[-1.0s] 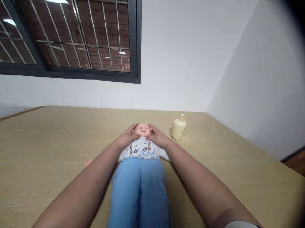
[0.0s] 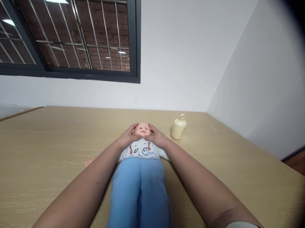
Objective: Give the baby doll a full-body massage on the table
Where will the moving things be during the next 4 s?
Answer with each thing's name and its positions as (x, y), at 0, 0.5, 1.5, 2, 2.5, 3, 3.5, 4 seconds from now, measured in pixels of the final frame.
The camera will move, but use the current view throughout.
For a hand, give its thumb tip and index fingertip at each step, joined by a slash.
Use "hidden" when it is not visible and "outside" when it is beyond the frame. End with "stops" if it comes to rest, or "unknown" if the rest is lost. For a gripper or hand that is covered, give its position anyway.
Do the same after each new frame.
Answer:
left hand: (144, 137)/(140, 125) (142, 136)/(140, 124) (143, 135)/(140, 124) (143, 136)/(141, 124) (143, 135)/(139, 124) (141, 129)/(139, 124) (157, 108)/(161, 114) (173, 109)/(178, 115)
right hand: (143, 137)/(150, 124) (145, 137)/(149, 123) (143, 136)/(149, 124) (144, 138)/(149, 124) (144, 137)/(149, 123) (148, 129)/(149, 124) (190, 106)/(183, 106) (184, 112)/(179, 115)

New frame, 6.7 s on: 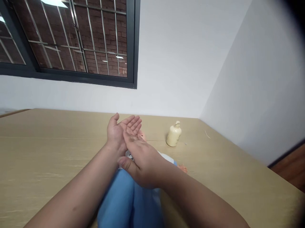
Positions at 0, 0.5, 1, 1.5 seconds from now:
left hand: (120, 114)/(135, 115) (122, 115)/(135, 118) (126, 117)/(139, 118) (122, 116)/(135, 117)

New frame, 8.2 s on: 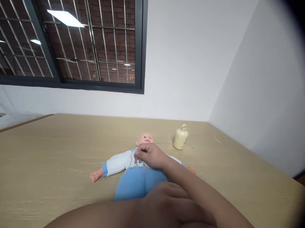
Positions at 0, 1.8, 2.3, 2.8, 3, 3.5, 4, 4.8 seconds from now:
baby doll in blue and white outfit: (141, 174) (143, 175) (146, 177) (144, 160) (142, 159) (138, 170) (146, 173) (143, 174)
left hand: outside (136, 158)/(137, 154) (136, 159)/(138, 155) (135, 157)/(135, 157) (136, 162)/(140, 154) (136, 160)/(141, 151) (140, 178)/(148, 162) (137, 159)/(141, 148)

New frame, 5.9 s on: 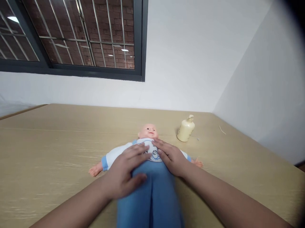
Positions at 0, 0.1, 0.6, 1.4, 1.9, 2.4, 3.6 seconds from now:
baby doll in blue and white outfit: (151, 168) (150, 159) (148, 167) (143, 170) (148, 165) stops
left hand: (146, 176)/(153, 157) (151, 201)/(163, 177) (144, 165)/(154, 153) (137, 150)/(141, 141) (140, 163)/(147, 151) (144, 161)/(151, 147) (139, 148)/(142, 140)
right hand: (159, 152)/(152, 143) (159, 152)/(152, 143) (158, 152)/(151, 142) (150, 181)/(139, 168) (161, 146)/(156, 141) (162, 147)/(155, 141) (154, 166)/(146, 152)

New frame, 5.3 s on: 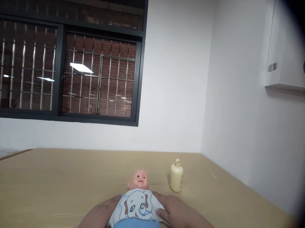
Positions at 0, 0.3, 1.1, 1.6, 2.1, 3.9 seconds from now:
baby doll in blue and white outfit: (137, 221) (138, 221) (135, 217) (135, 214) (136, 215) (133, 218)
right hand: (160, 215)/(149, 196) outside/(158, 206) (182, 210)/(181, 207) (180, 199)/(182, 205) (181, 200)/(180, 203) (182, 201)/(178, 195)

